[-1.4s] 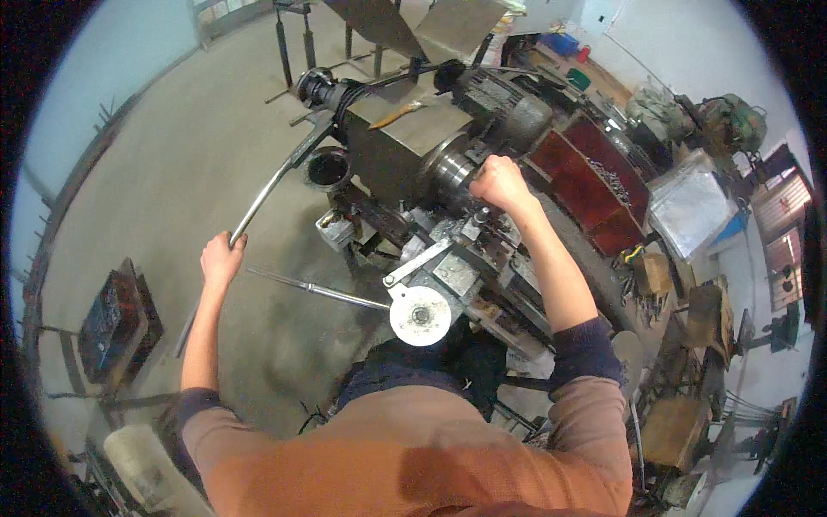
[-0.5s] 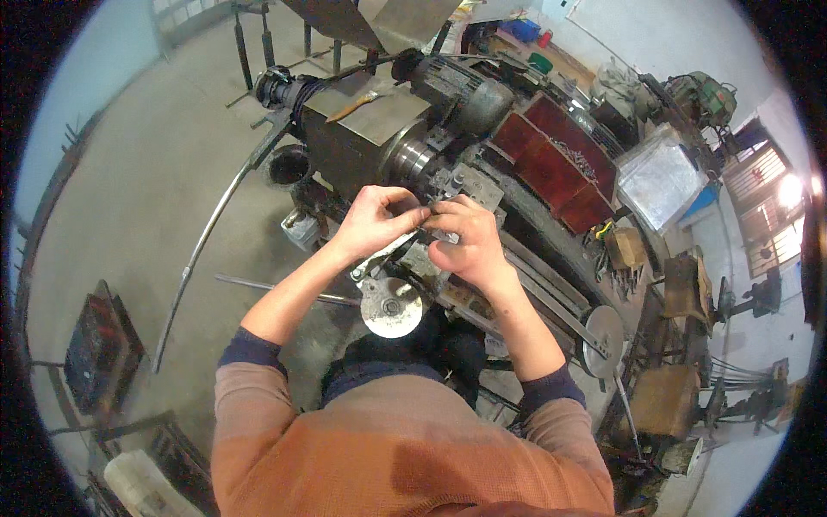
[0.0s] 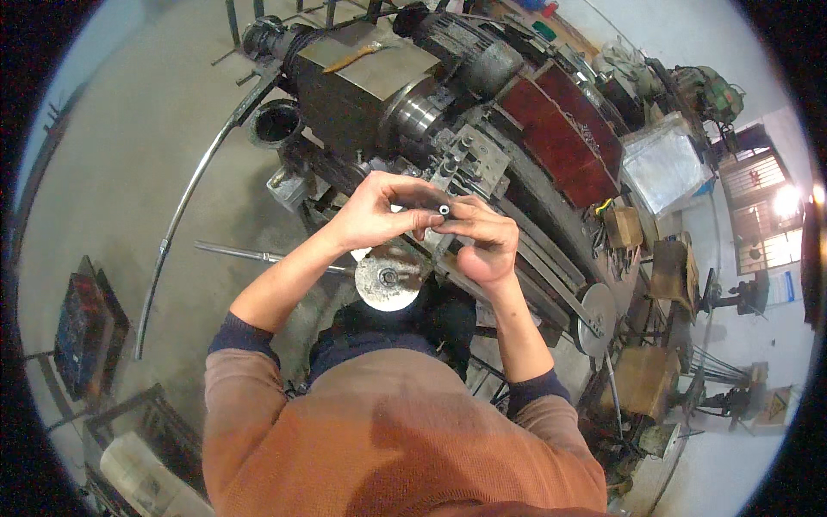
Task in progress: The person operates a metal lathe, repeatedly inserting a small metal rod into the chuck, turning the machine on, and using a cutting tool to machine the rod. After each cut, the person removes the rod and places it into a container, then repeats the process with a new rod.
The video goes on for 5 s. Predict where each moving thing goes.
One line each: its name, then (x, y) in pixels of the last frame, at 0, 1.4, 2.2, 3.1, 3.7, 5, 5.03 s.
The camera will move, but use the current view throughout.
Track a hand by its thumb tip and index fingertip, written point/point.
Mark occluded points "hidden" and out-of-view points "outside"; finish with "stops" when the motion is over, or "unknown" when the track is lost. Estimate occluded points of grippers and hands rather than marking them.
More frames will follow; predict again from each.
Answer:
long steel chuck lever: (184, 204) (190, 186) (166, 148) stops
steel cross-slide lever with pale disc: (274, 258) (274, 258) (274, 258) (286, 257) (291, 249) (325, 211) (327, 212)
steel carriage lever with grey disc: (612, 385) hidden hidden (607, 379) (581, 389) (584, 394) (585, 397)
small hollow metal rod: (443, 211) (435, 134) (452, 132) hidden hidden hidden hidden
left hand: (437, 219)/(446, 203) (183, 209)/(174, 203) (264, 163)/(260, 160) (224, 224)/(216, 223) (213, 198)/(210, 200) (277, 147)/(264, 139) (278, 148)/(266, 139)
right hand: (463, 248)/(442, 226) (440, 140)/(443, 136) (467, 144)/(466, 130) (604, 385)/(607, 382) (570, 402)/(574, 404) (579, 396)/(586, 401) (578, 398)/(584, 403)

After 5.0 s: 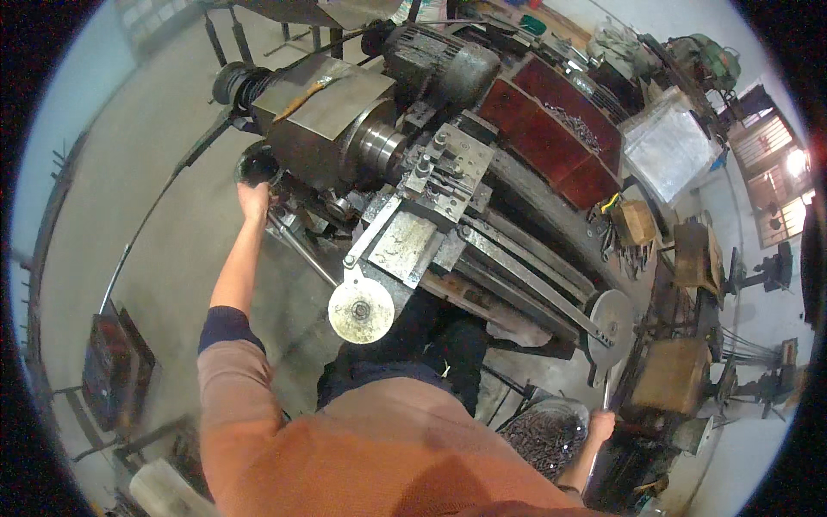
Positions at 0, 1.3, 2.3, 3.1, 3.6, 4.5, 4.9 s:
long steel chuck lever: (158, 203) (158, 203) (158, 203) (161, 187) (167, 211) (185, 227) (185, 227)
steel cross-slide lever with pale disc: (300, 249) (305, 251) (283, 239) stops
steel carriage lever with grey disc: (605, 403) (617, 395) (628, 404) stops
small hollow metal rod: hidden hidden hidden hidden (389, 148) (465, 264) (469, 263)
left hand: (261, 185)/(249, 177) (255, 190)/(257, 194) (280, 220)/(271, 222) (150, 203)/(145, 193) (161, 236)/(151, 247) (443, 265)/(453, 248) (462, 269)/(469, 255)
right hand: (597, 406)/(604, 410) (612, 391)/(621, 390) (563, 398)/(569, 389) (417, 175)/(417, 156) (395, 160)/(403, 147) (475, 306)/(463, 276) (481, 304)/(469, 277)

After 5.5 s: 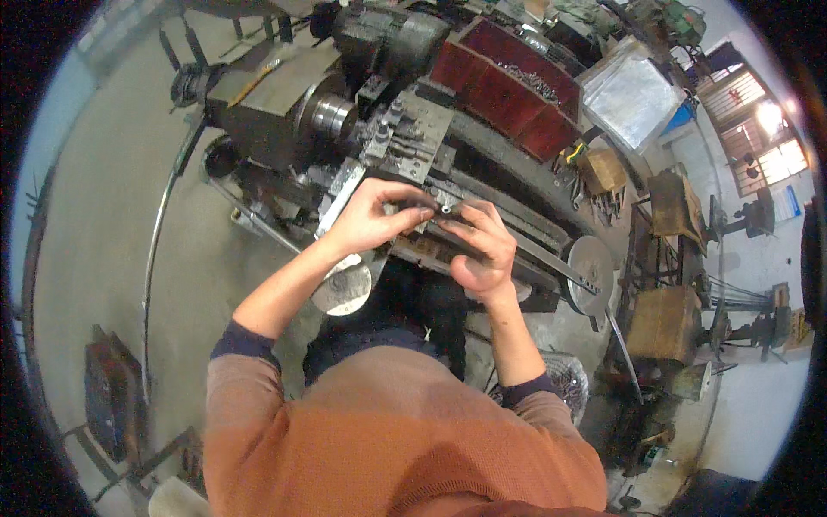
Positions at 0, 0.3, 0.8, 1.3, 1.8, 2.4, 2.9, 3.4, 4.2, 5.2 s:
long steel chuck lever: (159, 226) (159, 226) (159, 226) (159, 226) (159, 226) (159, 226) (159, 226) (159, 226) (152, 209) (130, 202)
small hollow metal rod: (446, 208) (521, 111) hidden hidden hidden hidden hidden hidden hidden hidden
small hollow metal rod: hidden hidden hidden hidden hidden hidden (471, 241) (426, 229) (363, 124) (361, 120)
left hand: (424, 213)/(428, 205) (333, 199)/(334, 195) (288, 203)/(283, 195) (280, 200)/(278, 190) (282, 197)/(277, 184) (286, 204)/(283, 199) (432, 214)/(424, 218) (423, 222)/(412, 229) (174, 214)/(164, 194) (109, 238)/(107, 229)
right hand: (460, 251)/(450, 223) (520, 144)/(523, 122) (546, 275)/(556, 258) (562, 385)/(566, 384) (555, 375)/(561, 375) (562, 373)/(566, 372) (464, 284)/(474, 243) (423, 264)/(421, 247) (374, 138)/(371, 127) (367, 133)/(372, 126)

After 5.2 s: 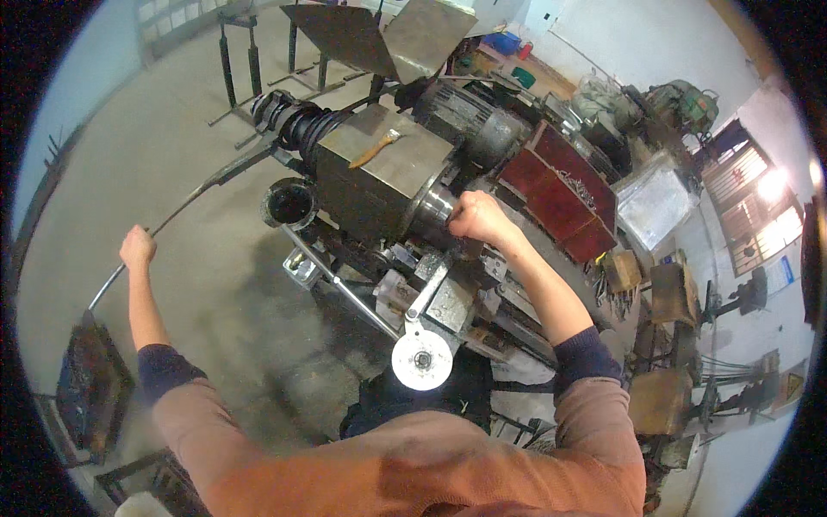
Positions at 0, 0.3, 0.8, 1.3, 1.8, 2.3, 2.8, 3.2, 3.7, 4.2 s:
steel cross-slide lever with pale disc: (337, 282) (337, 282) (337, 282) (342, 297) (332, 298) (326, 291) (312, 320) (286, 342) stops
steel carriage lever with grey disc: (631, 429) (631, 429) (631, 429) (611, 425) (596, 429) (594, 426) (614, 429) (598, 432) (597, 430) (628, 416)
left hand: (143, 242)/(141, 232) (249, 243)/(242, 236) (267, 262)/(264, 255) (297, 224)/(295, 231) (295, 229)/(293, 229) (295, 229)/(296, 233) (238, 272)/(232, 270) (225, 310)/(220, 305) (227, 304)/(223, 301) (220, 301)/(211, 300)
right hand: (455, 226)/(457, 218) (482, 237)/(476, 213) (612, 370)/(619, 356) (603, 428)/(609, 428) (588, 440)/(593, 444) (587, 438)/(593, 442) (607, 423)/(612, 428) (592, 441)/(596, 447) (590, 440)/(592, 446) (619, 414)/(624, 416)

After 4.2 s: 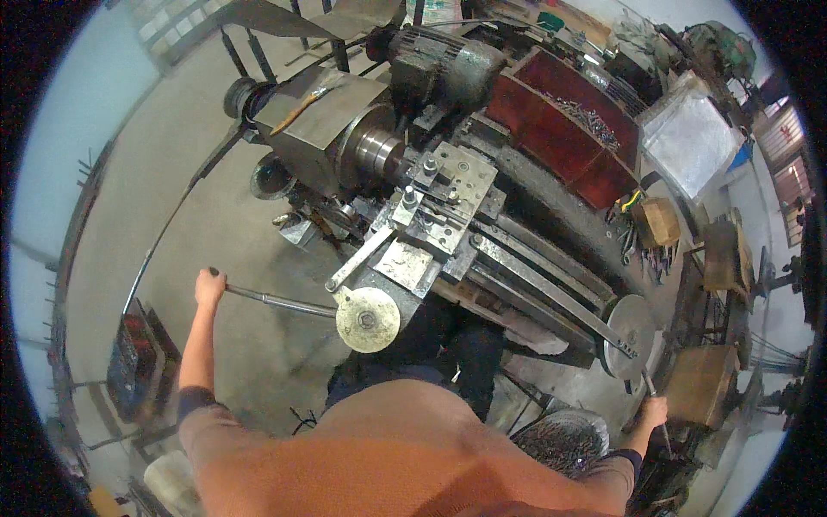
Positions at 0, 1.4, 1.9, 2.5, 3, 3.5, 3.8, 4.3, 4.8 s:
long steel chuck lever: (176, 211) (170, 220) (200, 242) (168, 260) (168, 260) (168, 260) (185, 239) (172, 199) (181, 207)
steel carriage lever with grey disc: (656, 407) (648, 432) stops
small hollow metal rod: hidden (396, 158) (398, 158) (388, 199) (368, 214) (397, 162) (403, 160) stops
left hand: (223, 270)/(217, 270) (165, 227)/(161, 226) (196, 272)/(190, 283) (384, 190)/(404, 205) (360, 208)/(362, 216) (177, 257)/(174, 258) (194, 272)/(188, 264) (160, 230)/(158, 225) (199, 223)/(194, 212)
right hand: (649, 401)/(656, 405) (411, 161)/(413, 153) (408, 158)/(415, 150) (403, 247)/(387, 216) (405, 224)/(385, 212) (413, 168)/(409, 159) (414, 164)/(421, 159) (416, 167)/(424, 163) (422, 164)/(423, 154)

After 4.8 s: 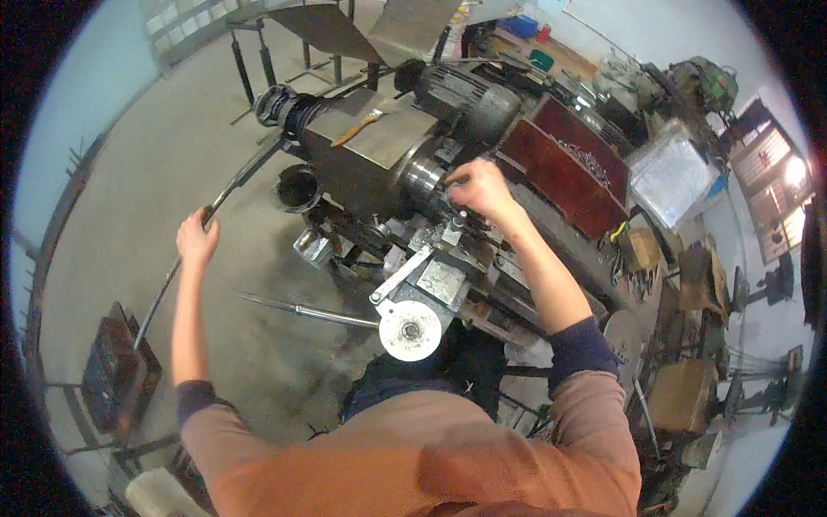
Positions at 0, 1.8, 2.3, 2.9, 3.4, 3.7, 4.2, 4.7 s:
steel cross-slide lever with pale disc: (308, 311) (307, 321) (306, 317) (320, 302) (341, 278) (335, 277) (340, 274) (329, 262)
steel carriage lever with grey disc: (647, 416) (611, 423) (610, 424) (630, 423) (616, 421) (610, 419) (640, 412) (629, 427)
left hand: (214, 232)/(209, 220) (238, 277)/(234, 275) (236, 269)/(233, 265) (261, 262)/(266, 263) (301, 219)/(306, 220) (295, 217)/(301, 218) (303, 215)/(307, 219) (303, 244)/(292, 242)
right hand: (456, 194)/(455, 185) (603, 430)/(607, 431) (599, 433)/(606, 434) (625, 418)/(630, 421) (608, 428)/(612, 434) (604, 428)/(608, 435) (633, 404)/(643, 406) (617, 425)/(634, 421)

